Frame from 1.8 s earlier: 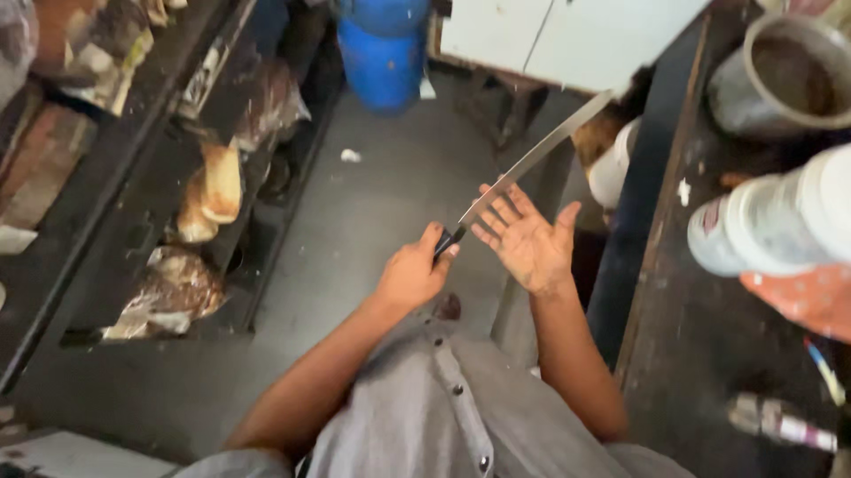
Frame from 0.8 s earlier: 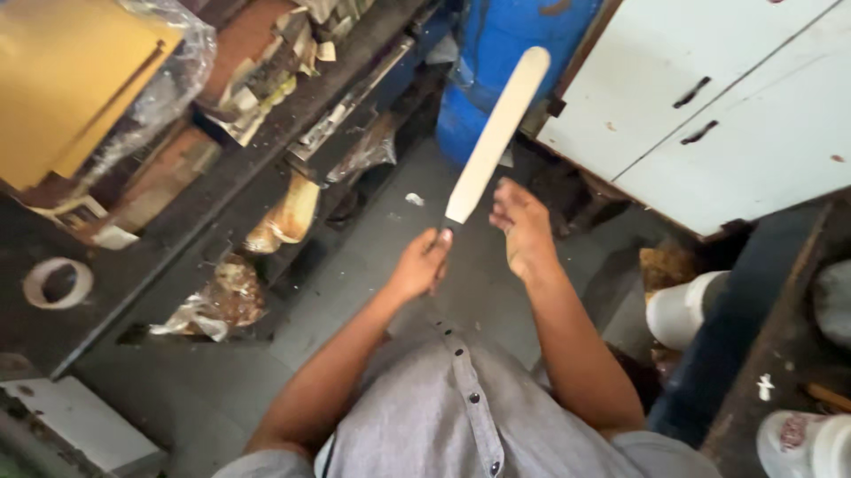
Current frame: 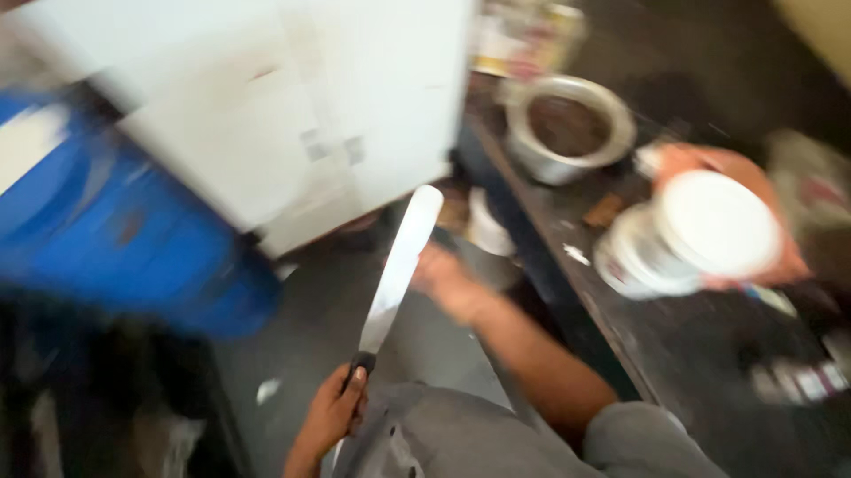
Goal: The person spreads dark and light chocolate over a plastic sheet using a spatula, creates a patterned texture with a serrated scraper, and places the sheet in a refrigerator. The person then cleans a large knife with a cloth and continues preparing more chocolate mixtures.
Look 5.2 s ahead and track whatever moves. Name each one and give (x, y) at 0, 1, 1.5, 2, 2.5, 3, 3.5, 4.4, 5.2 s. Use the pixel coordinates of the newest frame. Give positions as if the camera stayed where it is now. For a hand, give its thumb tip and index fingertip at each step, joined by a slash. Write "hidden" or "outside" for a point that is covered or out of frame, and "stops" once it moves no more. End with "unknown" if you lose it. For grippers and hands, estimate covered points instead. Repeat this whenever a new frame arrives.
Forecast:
long metal spatula with black handle: (387, 300) (746, 459) outside outside outside outside outside outside outside
left hand: (360, 373)/(362, 393) (607, 435)/(636, 421) outside outside outside outside (807, 434)/(819, 436) outside outside
right hand: (426, 257)/(404, 258) (722, 447)/(755, 453) outside outside outside outside outside outside outside

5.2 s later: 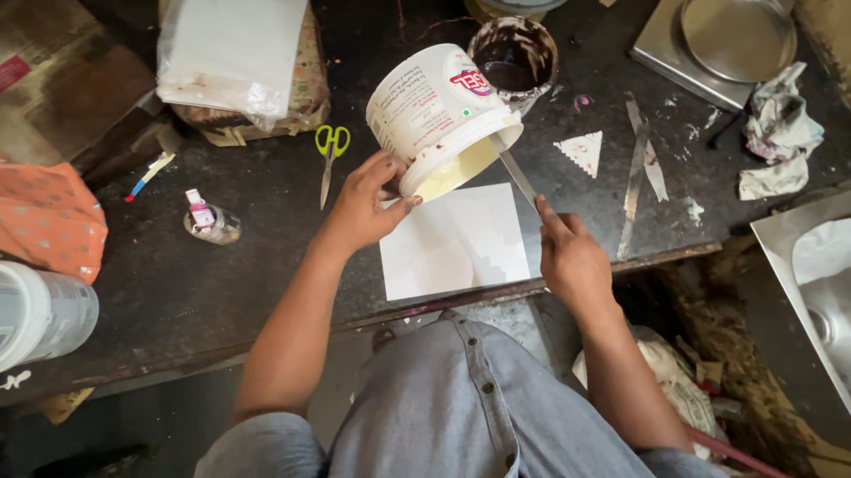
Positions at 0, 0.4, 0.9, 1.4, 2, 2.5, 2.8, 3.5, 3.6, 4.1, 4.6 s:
long metal spatula with black handle: (532, 197) (538, 208) (519, 231) (510, 245) (507, 248) (490, 275) (497, 266) (532, 287) (550, 276) (547, 187) (533, 200)
white tub of light chocolate: (441, 122) (452, 139) (443, 133) (439, 130) (438, 131) (399, 117) (393, 108) stops
smeared tub of dark chocolate: (513, 61) (513, 61) (513, 61) (513, 61) (513, 61) (513, 61) (513, 61) (521, 112) (506, 125) (499, 136) (509, 145)
left hand: (417, 199)/(409, 176) (417, 204)/(407, 179) (420, 209)/(409, 187) (425, 203)/(412, 178) (424, 201)/(410, 178) (387, 146)/(378, 141) (433, 123)/(431, 134) (476, 164)/(466, 134) (466, 185)/(451, 152) (463, 209)/(455, 175) (471, 217)/(461, 189)
right hand: (547, 236)/(539, 200) (551, 251)/(546, 215) (535, 269)/(529, 235) (525, 284)/(518, 247) (522, 289)/(513, 251) (504, 305)/(494, 276) (518, 299)/(510, 276) (570, 323)/(553, 295) (585, 320)/(566, 287) (555, 228)/(548, 189) (545, 229)/(537, 198)

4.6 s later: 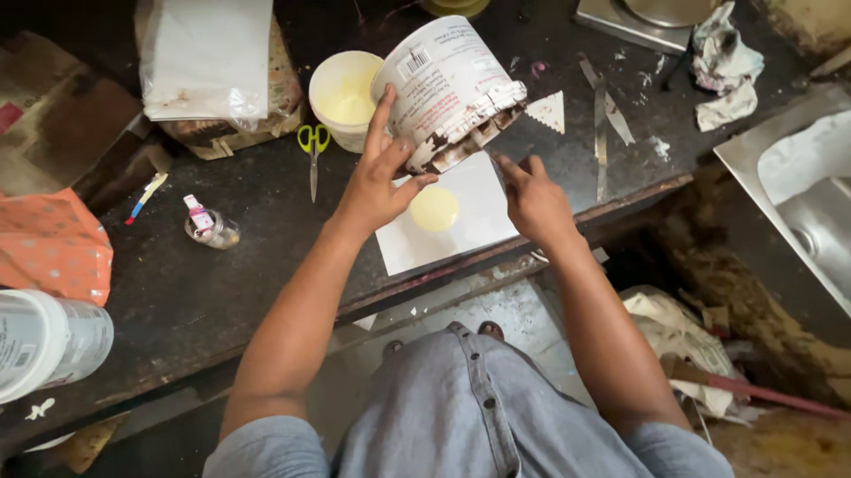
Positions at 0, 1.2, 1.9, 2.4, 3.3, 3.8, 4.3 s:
long metal spatula with black handle: (495, 157) (479, 180) (465, 218) (481, 231) (452, 244) (445, 239) (422, 251)
smeared tub of dark chocolate: (448, 96) (444, 83) (333, 106) (254, 230) stops
left hand: (435, 177)/(421, 152) (436, 166)/(410, 150) (321, 138)/(300, 131) (265, 271)/(267, 270) (390, 265)/(387, 243) stops
right hand: (511, 182)/(498, 154) (496, 196)/(478, 171) (485, 241)/(473, 219) (491, 258)/(489, 232) (463, 267)/(464, 252) (455, 261)/(456, 251) (440, 274)/(437, 260)

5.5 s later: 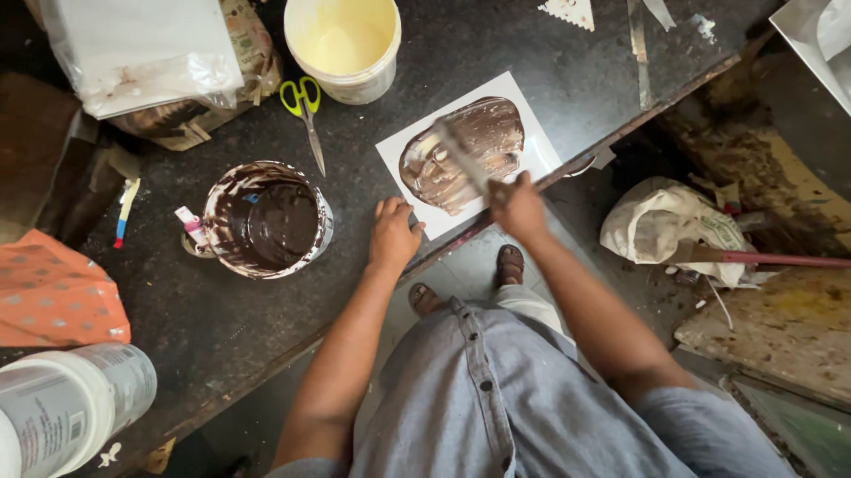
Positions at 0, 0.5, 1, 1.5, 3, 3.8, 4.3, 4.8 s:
long metal spatula with black handle: (479, 175) (437, 209) (523, 189) (518, 173) (546, 185) (473, 223) (482, 199) (550, 182)
left hand: (423, 225)/(413, 208) (425, 224)/(412, 212) (426, 226)/(413, 217) (425, 228)/(413, 218) (429, 238)/(416, 219) (435, 232)/(420, 209) (436, 229)/(410, 197) (431, 231)/(410, 190)
right hand: (496, 200)/(493, 181) (460, 229)/(459, 208) (533, 221)/(534, 206) (513, 214)/(514, 194) (557, 208)/(557, 189) (489, 243)/(492, 228) (489, 232)/(490, 212) (547, 214)/(553, 201)

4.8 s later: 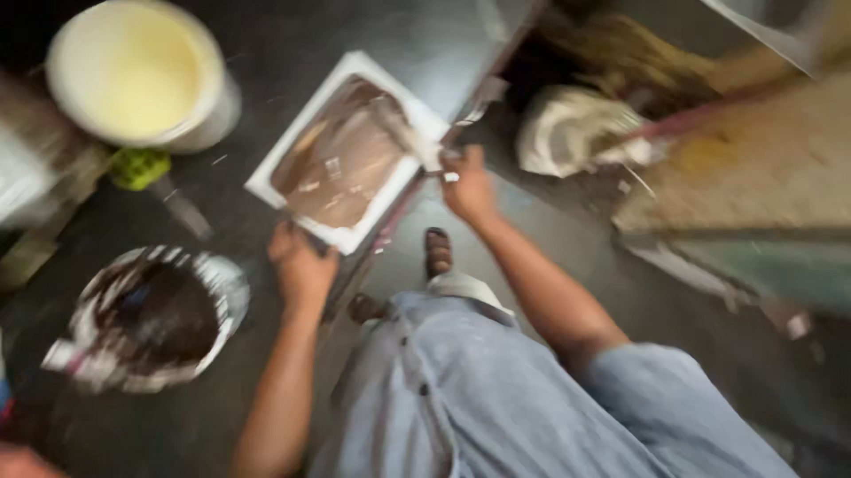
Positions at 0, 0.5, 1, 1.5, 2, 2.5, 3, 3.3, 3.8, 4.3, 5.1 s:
long metal spatula with black handle: (425, 149) (372, 176) (354, 176) (394, 128) (411, 133) (438, 143) (383, 191) (380, 180) (361, 216) (375, 147) (360, 152)
left hand: (336, 250)/(293, 223) (354, 238)/(314, 215) (347, 248)/(307, 225) (341, 250)/(302, 225) (342, 253)/(305, 227) (347, 247)/(305, 225) (340, 236)/(308, 220) (339, 233)/(306, 219) (338, 236)/(305, 220) (331, 247)/(296, 228) (337, 240)/(302, 221)
right hand: (438, 180)/(438, 165) (399, 195)/(397, 177) (375, 205)/(369, 183) (410, 155)/(403, 133) (441, 146)/(430, 126) (454, 168)/(448, 151) (406, 213)/(403, 196) (397, 207)/(394, 188) (390, 232)/(381, 213) (394, 178)/(387, 159) (386, 183)/(376, 155)

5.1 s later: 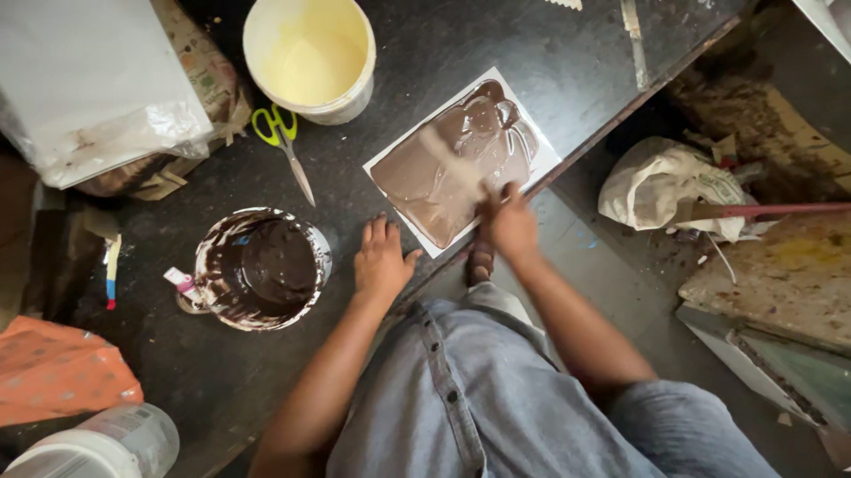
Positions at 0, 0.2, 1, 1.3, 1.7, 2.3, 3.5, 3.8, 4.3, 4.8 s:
long metal spatula with black handle: (468, 179) (505, 162) (549, 185) (486, 218) (468, 198) (489, 156) (469, 176) (504, 187) (463, 236) (543, 170)
left hand: (418, 254)/(394, 225) (418, 253)/(394, 222) (420, 249)/(394, 219) (420, 248)/(394, 218) (418, 250)/(389, 222) (419, 248)/(391, 217) (426, 250)/(407, 212) stops
right hand: (481, 216)/(482, 187) (510, 187)/(515, 166) (562, 214)/(562, 196) (505, 248)/(503, 227) (487, 225)/(488, 209) (501, 189)/(504, 166) (475, 213)/(480, 191) (504, 228)/(505, 210) (479, 263)/(482, 243) (544, 205)/(547, 185)

